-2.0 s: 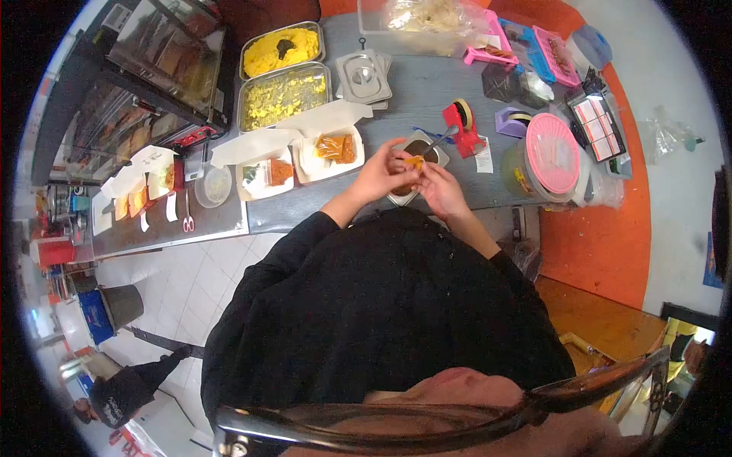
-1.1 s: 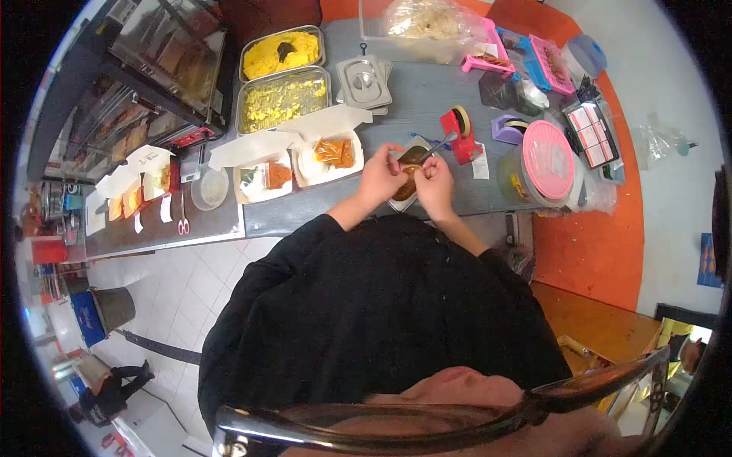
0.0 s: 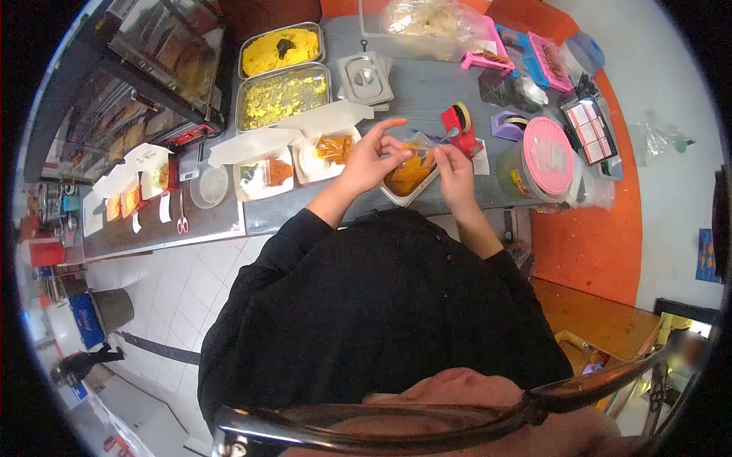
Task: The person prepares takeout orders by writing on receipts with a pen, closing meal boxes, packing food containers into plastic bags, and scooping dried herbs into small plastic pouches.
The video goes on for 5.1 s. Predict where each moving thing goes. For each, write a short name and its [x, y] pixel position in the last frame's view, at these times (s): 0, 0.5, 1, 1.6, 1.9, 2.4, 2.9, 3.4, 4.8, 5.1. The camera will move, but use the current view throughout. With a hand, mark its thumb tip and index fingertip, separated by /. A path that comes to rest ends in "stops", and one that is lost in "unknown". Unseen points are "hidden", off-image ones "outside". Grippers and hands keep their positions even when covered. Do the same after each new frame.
small plastic pouch of orange sauce: [413, 162] [416, 169] [417, 177] [404, 179] [395, 185] [380, 186] [374, 175] [375, 183] [273, 185] [273, 185]
left hand: [410, 156]/[404, 124] [409, 163]/[415, 131] [411, 173]/[416, 135] [392, 179]/[384, 135] [381, 182]/[377, 144] [366, 189]/[359, 153] [352, 174]/[326, 134] [361, 184]/[339, 138] [159, 252]/[170, 223] [139, 352]/[163, 295]
right hand: [435, 151]/[430, 154] [430, 158]/[424, 160] [423, 169]/[423, 166] [411, 178]/[414, 173] [396, 178]/[398, 175] [377, 184]/[382, 181] [384, 177]/[384, 178] [375, 181]/[376, 179] [389, 172]/[382, 173] [433, 186]/[424, 188]

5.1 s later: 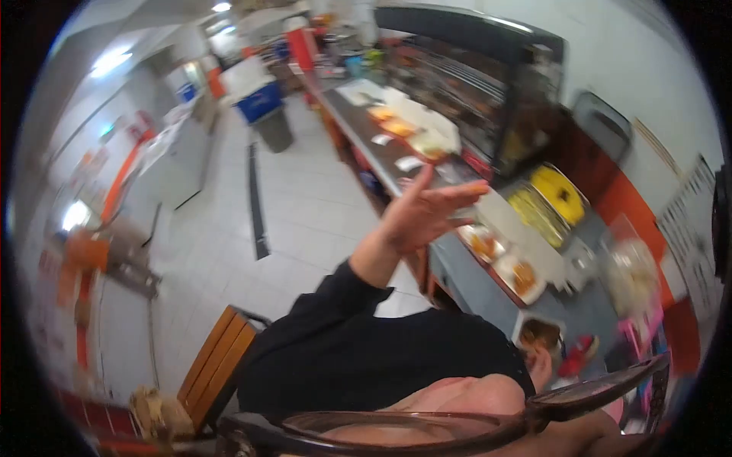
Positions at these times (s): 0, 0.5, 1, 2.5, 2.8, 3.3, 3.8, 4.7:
blue pen: hidden hidden [631, 405] hidden [588, 322] [566, 343] [592, 333] [561, 348]
white paper receipt: [564, 385] [564, 385] [564, 385] [564, 385] [564, 385] [537, 357] [540, 344] [542, 342]
left hand: [424, 163]/[482, 185] [595, 353]/[608, 420] outside [443, 285]/[433, 286] [525, 316]/[525, 320] [541, 342]/[549, 343] [535, 342]/[544, 339] [532, 343]/[549, 332]
right hand: [542, 355]/[536, 352] [542, 435]/[533, 432] [508, 440]/[499, 443] [579, 318]/[577, 323] [544, 350]/[549, 348] [525, 365]/[535, 361] [558, 359]/[557, 354] [539, 352]/[542, 352]

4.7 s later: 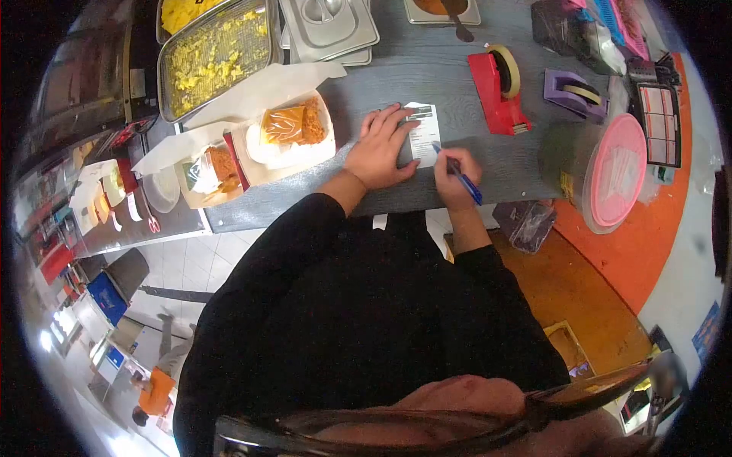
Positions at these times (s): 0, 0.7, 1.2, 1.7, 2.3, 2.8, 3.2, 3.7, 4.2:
paper meal box with rice and chicken: [288, 134] [288, 134] [288, 140] [344, 163] [353, 141] [350, 170] [352, 168] [326, 157] [327, 151]
blue pen: [459, 175] [434, 119] stops
white paper receipt: [424, 134] [423, 133] [428, 115] stops
left hand: [413, 161]/[416, 123] [413, 162]/[415, 124] [261, 224]/[255, 207] [325, 210]/[317, 192] [303, 159]/[296, 166] [330, 196]/[320, 158] [342, 211]/[351, 175] [334, 198]/[324, 162] [344, 188]/[324, 155]
right hand: [435, 156]/[441, 154] [429, 151]/[442, 133] [333, 147]/[346, 144] [392, 156]/[417, 143] [387, 137]/[403, 133] [373, 199]/[362, 164] [381, 199]/[355, 184] [518, 112]/[506, 113] [507, 147]/[500, 141]

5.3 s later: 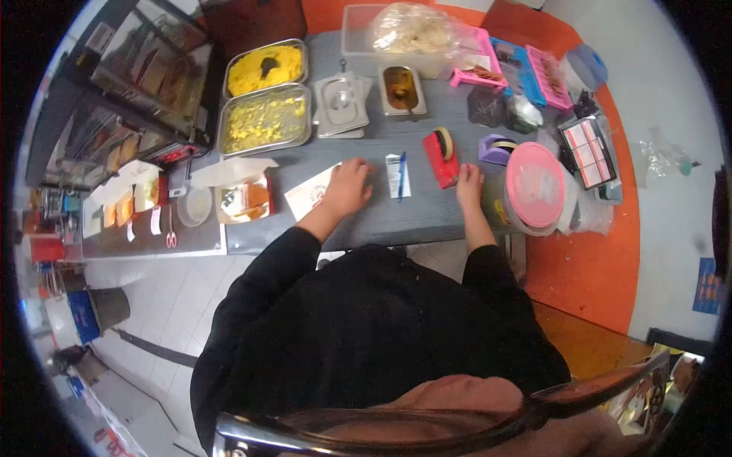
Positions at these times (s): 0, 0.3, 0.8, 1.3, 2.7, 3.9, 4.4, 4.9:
paper meal box with rice and chicken: [319, 192] [319, 192] [319, 192] [311, 199] [326, 196] hidden hidden [339, 210]
paper meal box with greens and chicken: [245, 199] [245, 199] [245, 199] [245, 199] [245, 199] [245, 199] [325, 200] [323, 189]
white paper receipt: [398, 176] [398, 178] [368, 179] [317, 198] [337, 211] stops
left hand: [367, 190]/[369, 165] [394, 170]/[395, 147] [358, 173]/[354, 158] [314, 214]/[307, 189] [273, 220]/[273, 208] [253, 184]/[245, 182] [285, 202]/[281, 208] [283, 196]/[277, 205]
right hand: [460, 167]/[460, 171] [462, 180]/[457, 181] [467, 197]/[463, 196] [327, 196]/[332, 204] [340, 178]/[360, 177] [339, 185]/[358, 167] [341, 199]/[359, 197] [339, 179]/[350, 183]

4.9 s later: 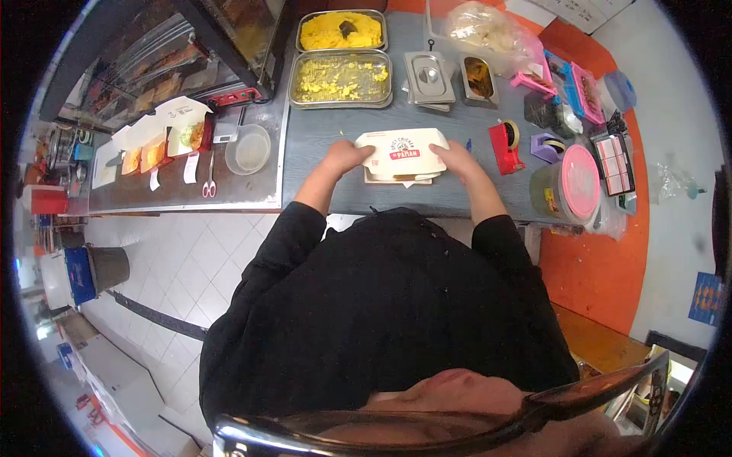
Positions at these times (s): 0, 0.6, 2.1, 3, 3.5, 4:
left hand: [372, 150]/[357, 160] [375, 147]/[360, 161] [408, 177]/[407, 147] [407, 178]/[411, 156] [406, 181]/[415, 155] [535, 172]/[547, 160]
right hand: [431, 144]/[434, 151] [431, 146]/[431, 154] [517, 154]/[511, 158] [414, 166]/[408, 171] [452, 188]/[458, 196] [585, 207]/[584, 208]

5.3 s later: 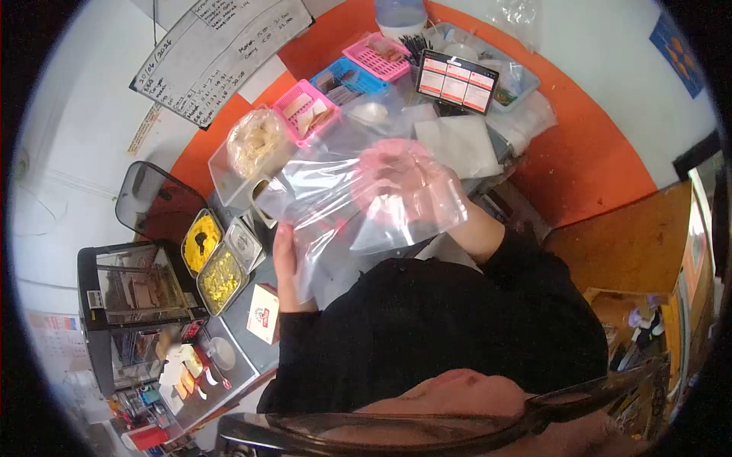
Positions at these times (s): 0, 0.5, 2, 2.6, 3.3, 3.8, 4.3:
clear plastic carrier bag: [360, 206] [289, 307] [319, 336] [316, 313] [284, 310] [282, 325] [274, 314]
left hand: [284, 226]/[295, 214] [246, 313]/[257, 314] [307, 322]/[307, 322] [297, 311]/[296, 308] [272, 326]/[269, 322] [262, 332]/[257, 327] [241, 316]/[246, 311]
right hand: [419, 152]/[384, 155] [336, 277]/[322, 276] [319, 326]/[331, 326] [333, 302]/[339, 300] [301, 317]/[301, 291] [298, 310]/[305, 308] [318, 310]/[330, 315]

